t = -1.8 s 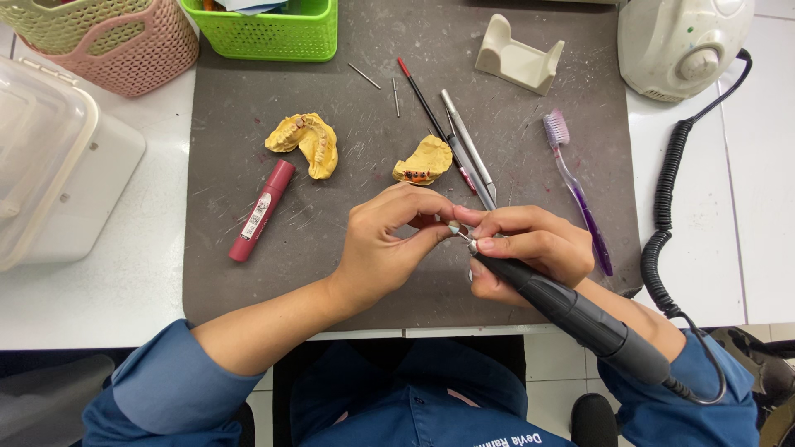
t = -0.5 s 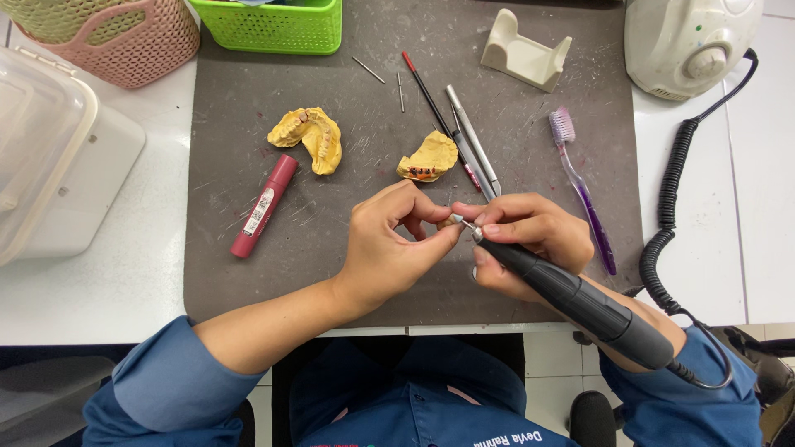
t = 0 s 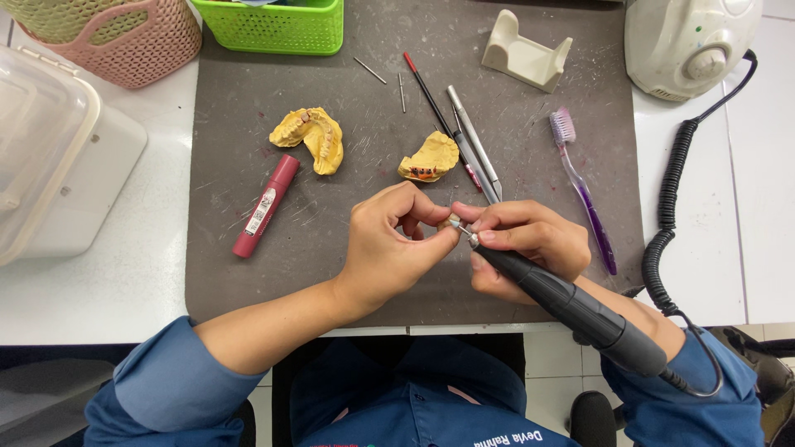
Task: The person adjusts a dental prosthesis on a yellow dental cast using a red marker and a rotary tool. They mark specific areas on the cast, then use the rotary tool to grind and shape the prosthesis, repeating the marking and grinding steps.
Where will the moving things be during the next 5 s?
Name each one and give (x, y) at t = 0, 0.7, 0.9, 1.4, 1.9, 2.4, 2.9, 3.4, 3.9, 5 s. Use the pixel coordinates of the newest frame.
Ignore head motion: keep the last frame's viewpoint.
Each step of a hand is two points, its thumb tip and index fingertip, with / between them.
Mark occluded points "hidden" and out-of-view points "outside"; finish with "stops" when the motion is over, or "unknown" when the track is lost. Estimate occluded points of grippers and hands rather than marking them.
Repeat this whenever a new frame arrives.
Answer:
left hand: (453, 226)/(437, 223) (457, 222)/(444, 217) (459, 226)/(446, 216) (456, 226)/(443, 214) (454, 224)/(444, 209) (452, 222)/(445, 206) (459, 226)/(445, 210) (461, 226)/(449, 212) (460, 227)/(447, 212) (459, 224)/(442, 209)

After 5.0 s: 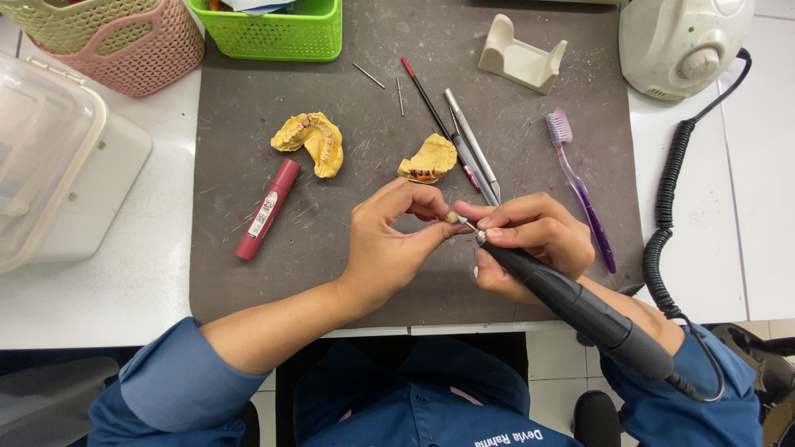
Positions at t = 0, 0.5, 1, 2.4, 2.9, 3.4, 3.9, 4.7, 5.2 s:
black rotary handpiece: (575, 305) (573, 309) (571, 310) (577, 303) (575, 309) (577, 299) (570, 305) (563, 300) (566, 291)

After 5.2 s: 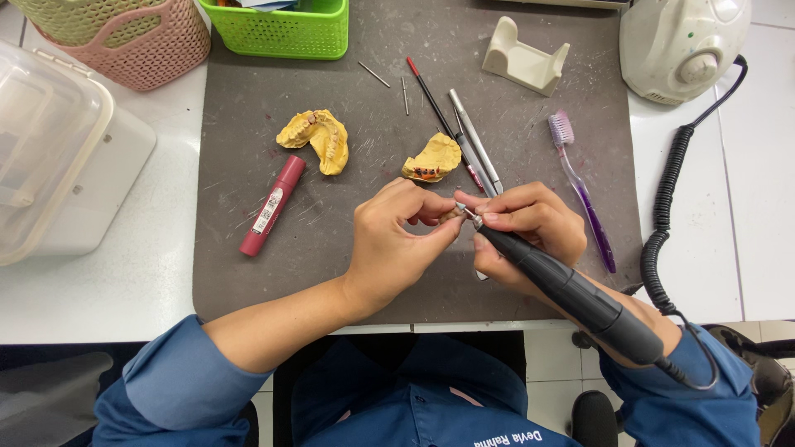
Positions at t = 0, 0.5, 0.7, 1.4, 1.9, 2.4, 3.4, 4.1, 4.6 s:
black rotary handpiece: (568, 289) (577, 282) (573, 289) (573, 297) (568, 300) (567, 304) (575, 291) (695, 152) (704, 138)
small tooth-colored dental prosthesis: (457, 211) (457, 208) (457, 209) (456, 212) (455, 214) (457, 213) (453, 205) (460, 194) (461, 187)
left hand: (454, 219)/(448, 210) (458, 215)/(454, 203) (460, 217)/(453, 197) (457, 217)/(450, 200) (457, 217)/(449, 202) (454, 216)/(448, 201) (456, 211)/(450, 195) (459, 202)/(439, 182) (460, 191)/(446, 175)
right hand: (475, 231)/(491, 217) (483, 232)/(497, 214) (481, 233)/(499, 214) (477, 244)/(496, 225) (473, 240)/(492, 226) (477, 249)/(494, 233) (477, 244)/(493, 230) (596, 108)/(601, 121) (582, 120)/(589, 135)

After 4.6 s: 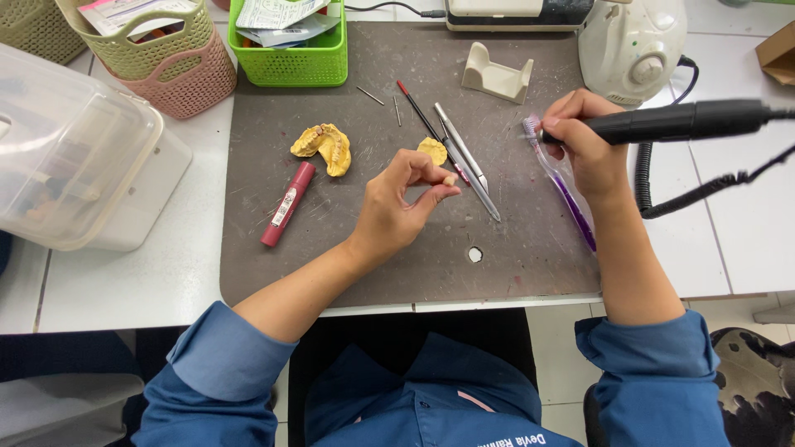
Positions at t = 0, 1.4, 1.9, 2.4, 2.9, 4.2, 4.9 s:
black rotary handpiece: (656, 123) (510, 62) stops
small tooth-colored dental prosthesis: (450, 180) (406, 129) (423, 163) (418, 173) (419, 174) (450, 183) (410, 170)
small yellow dental cast: (429, 154) (429, 154) (429, 158) (427, 159) (427, 160) (456, 183) (417, 158)
left hand: (450, 185)/(436, 170) (406, 137)/(402, 117) (418, 166)/(423, 153) (416, 172)/(415, 167) (415, 175)/(411, 170) (440, 198)/(447, 174) (415, 179)/(409, 165)
right hand: (553, 120)/(560, 132) (622, 58)/(647, 68) (524, 138)/(529, 126) (529, 148)/(531, 139) (526, 152)/(526, 141) (457, 205)/(459, 171) (472, 153)/(474, 146)

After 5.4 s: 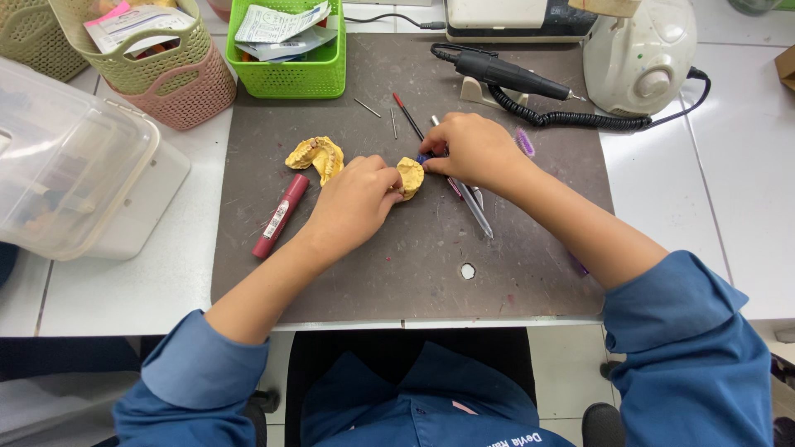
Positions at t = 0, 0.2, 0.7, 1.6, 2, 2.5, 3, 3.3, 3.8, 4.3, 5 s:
small yellow dental cast: (407, 178) (410, 179) (407, 183) (422, 202) (429, 213) (430, 197) (428, 198) (423, 198) (415, 202) (409, 203) (409, 201)
thin black and red brush: (421, 137) (421, 137) (422, 139) (291, 146) (263, 175) (260, 165) stops
small blue articulating paper: (422, 159) (423, 160) (432, 192) (432, 192) (432, 192) (432, 192) (432, 192) (432, 192) (430, 192) (412, 196) (406, 202)
left hand: (400, 196)/(395, 189) (403, 197)/(394, 192) (403, 204)/(396, 198) (402, 232)/(409, 224) (414, 223)/(419, 206) (410, 224)/(416, 215) (408, 223)/(413, 216) (412, 221)/(410, 215) (406, 218)/(402, 215) (402, 224)/(396, 217) (404, 224)/(397, 219)
right hand: (429, 167)/(426, 153) (429, 164)/(430, 154) (447, 175)/(448, 169) (330, 141)/(336, 139) (290, 174)/(289, 165) (347, 157)/(371, 154) (395, 132)/(413, 133) (452, 158)/(457, 152) (445, 208)/(450, 193) (428, 208)/(430, 198) (422, 215)/(424, 208)

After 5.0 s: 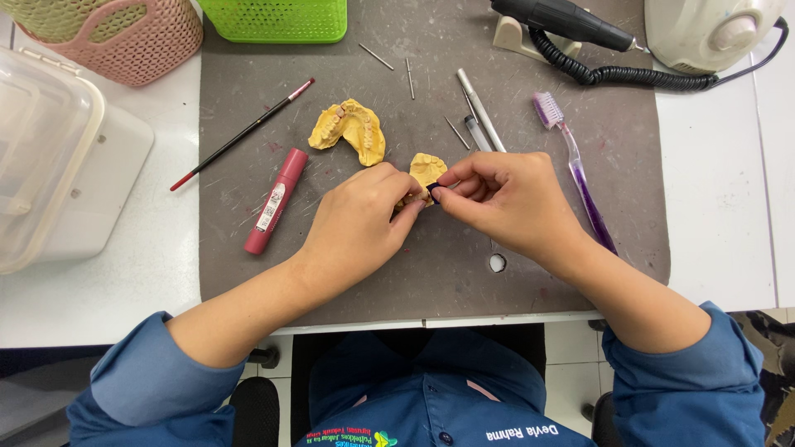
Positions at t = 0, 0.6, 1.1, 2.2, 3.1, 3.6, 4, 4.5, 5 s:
left hand: (421, 204)/(412, 198) (422, 210)/(413, 203) (420, 210)/(413, 203) (420, 205)/(413, 199) (422, 215)/(414, 207) (421, 214)/(411, 208) (427, 217)/(412, 210) stops
right hand: (443, 194)/(443, 184) (436, 199)/(435, 187) (430, 223)/(442, 219) (449, 220)/(473, 228) (442, 202)/(447, 212) (439, 214)/(462, 218) (438, 213)/(459, 213) (444, 210)/(461, 213) (445, 213)/(466, 217)

